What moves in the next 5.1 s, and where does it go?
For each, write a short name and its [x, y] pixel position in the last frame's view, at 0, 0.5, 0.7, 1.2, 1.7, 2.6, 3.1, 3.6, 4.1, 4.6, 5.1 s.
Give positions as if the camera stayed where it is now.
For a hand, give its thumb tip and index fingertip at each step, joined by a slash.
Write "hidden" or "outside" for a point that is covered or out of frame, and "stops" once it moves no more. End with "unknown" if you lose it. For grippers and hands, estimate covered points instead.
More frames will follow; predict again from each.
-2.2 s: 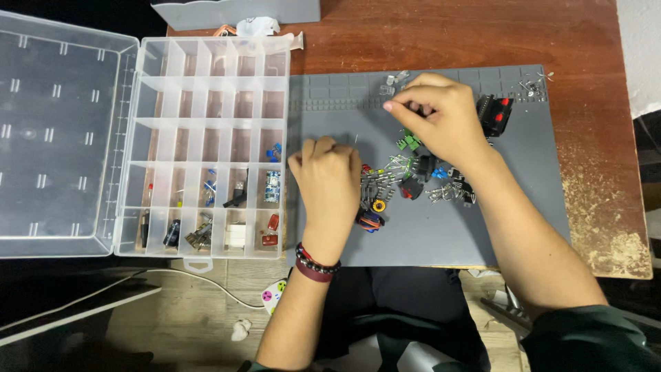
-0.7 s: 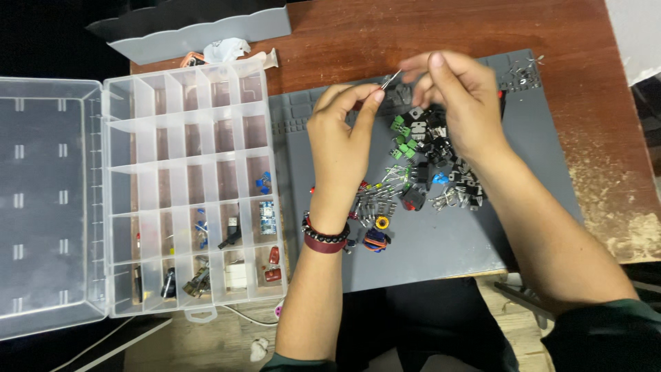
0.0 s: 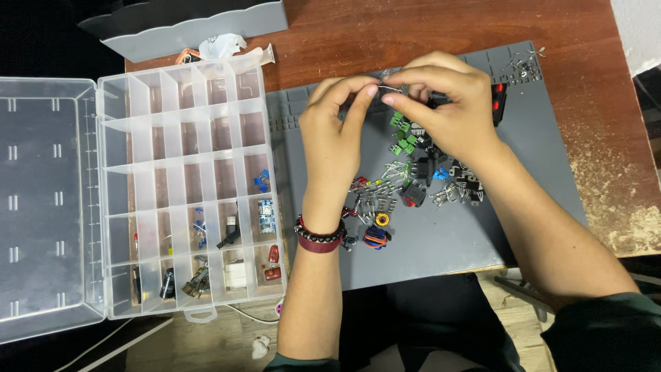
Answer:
small red LED: [381, 87] [385, 80] [379, 81] [373, 75] [361, 73] [401, 83] [397, 84] [399, 77] [399, 85] [395, 76] [401, 72]
left hand: [371, 88]/[378, 85] [380, 87]/[383, 80] [390, 88]/[384, 73] [379, 81]/[379, 69] [366, 77]/[371, 70] [387, 90]/[392, 88] [384, 87]/[391, 87] [392, 89]/[391, 73] [387, 88]/[393, 86] [376, 84]/[382, 76] [374, 82]/[374, 66]
right hand: [383, 94]/[386, 82] [391, 86]/[391, 79] [388, 86]/[386, 76] [383, 95]/[381, 79] [384, 98]/[382, 90] [409, 66]/[402, 89] [401, 78]/[401, 87] [410, 65]/[410, 81] [401, 75]/[402, 90] [391, 84]/[387, 71] [392, 86]/[390, 77]

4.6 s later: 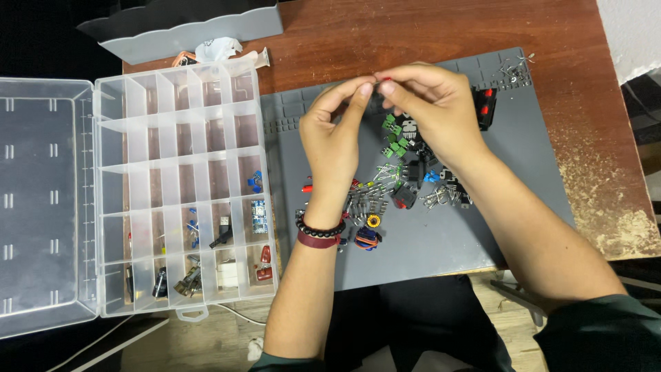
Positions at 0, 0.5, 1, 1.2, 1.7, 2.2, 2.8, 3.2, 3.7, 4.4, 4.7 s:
small red LED: [385, 81] [392, 76] [373, 95] [369, 94] [375, 87] [373, 86] [371, 84] [379, 86] [377, 84] [380, 84] [384, 86]
left hand: [367, 88]/[372, 80] [365, 86]/[364, 71] [372, 91]/[374, 90] [367, 90]/[368, 92] [371, 92]/[373, 85] [368, 90]/[371, 83] [367, 88]/[371, 81] [375, 89]/[382, 89] [369, 86]/[374, 83] [374, 90]/[379, 88] [378, 90]/[381, 92]
right hand: [382, 88]/[378, 76] [383, 90]/[380, 81] [375, 103]/[372, 101] [374, 99]/[371, 99] [383, 85]/[380, 81] [384, 83]/[390, 80] [387, 81]/[394, 77] [387, 83]/[387, 86] [389, 80]/[395, 78] [384, 82]/[387, 84] [385, 84]/[387, 87]

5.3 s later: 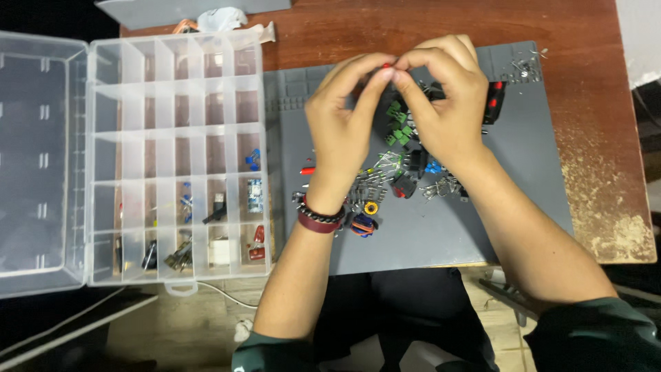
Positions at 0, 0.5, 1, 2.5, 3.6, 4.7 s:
small red LED: [387, 66] [280, 140] [120, 206] stops
small red LED: hidden hidden hidden hidden [386, 78] [392, 63]
left hand: [387, 71]/[393, 63] [274, 166]/[264, 155] [73, 223]/[64, 224] [99, 201]/[82, 197] [380, 77]/[375, 48] [388, 68]/[382, 81]
right hand: [393, 65]/[397, 72] [391, 66]/[398, 70] [385, 76]/[390, 78] [350, 129]/[357, 126] [390, 76]/[387, 74] [395, 65]/[392, 52]

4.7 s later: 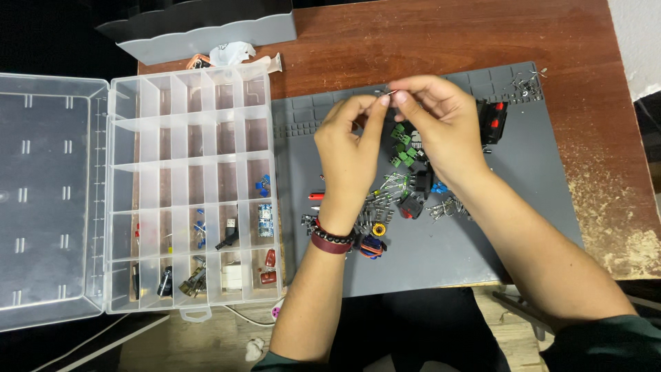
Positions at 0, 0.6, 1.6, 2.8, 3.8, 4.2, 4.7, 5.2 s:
left hand: [388, 98]/[383, 110] [389, 102]/[397, 95] [394, 108]/[401, 98] [394, 104]/[391, 86] [384, 100]/[385, 98] [383, 101]/[387, 90] [377, 98]/[382, 92] [381, 99]/[386, 98]
right hand: [395, 94]/[391, 81] [408, 86]/[405, 90] [409, 84]/[406, 86] [388, 103]/[383, 97] [394, 94]/[394, 96] [391, 97]/[395, 92] [391, 98]/[394, 87] [389, 99]/[391, 99]

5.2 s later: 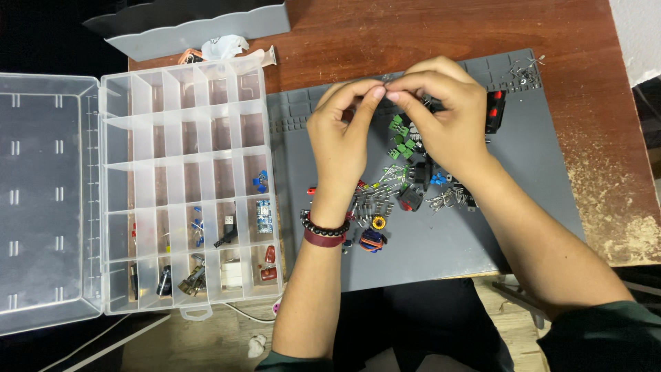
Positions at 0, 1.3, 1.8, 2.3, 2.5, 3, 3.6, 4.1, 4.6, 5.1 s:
small red LED: [384, 89] [383, 85] [379, 89] [378, 86] [377, 87] [378, 84] [391, 86] [403, 86] [405, 81] [399, 79]
left hand: [379, 90]/[384, 88] [384, 92]/[381, 80] [376, 91]/[381, 86] [383, 93]/[379, 83] [380, 91]/[380, 87] [387, 89]/[382, 81] [391, 96]/[382, 76] [399, 99]/[401, 91] [391, 91]/[396, 90] [392, 91]/[389, 74]
right hand: [387, 89]/[389, 89] [396, 83]/[396, 83] [389, 89]/[387, 90] [387, 90]/[389, 91] [385, 94]/[387, 94] [386, 96]/[387, 88] [397, 85]/[391, 76] [405, 79]/[402, 83] [413, 76]/[406, 77] [409, 76]/[402, 77]

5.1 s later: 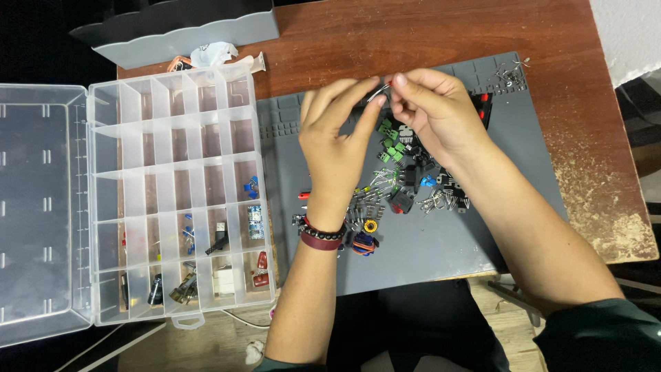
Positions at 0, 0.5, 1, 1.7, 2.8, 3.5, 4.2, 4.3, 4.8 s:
small red LED: [387, 85] [380, 88] [382, 86] [381, 86] [386, 79] [371, 92] [366, 93] [365, 95] [371, 91]
left hand: [379, 97]/[376, 80] [368, 94]/[370, 89] [365, 92]/[375, 92] [368, 93]/[371, 89] [382, 102]/[382, 101] [377, 100]/[371, 87] [366, 93]/[366, 117] [361, 90]/[362, 108] [368, 96]/[371, 87]
right hand: [397, 81]/[390, 83] [383, 91]/[379, 82] [385, 86]/[383, 86] [383, 89]/[379, 84] [382, 88]/[377, 91] [378, 99]/[370, 96] [373, 101]/[368, 96] [373, 100]/[369, 95] [384, 88]/[378, 84]

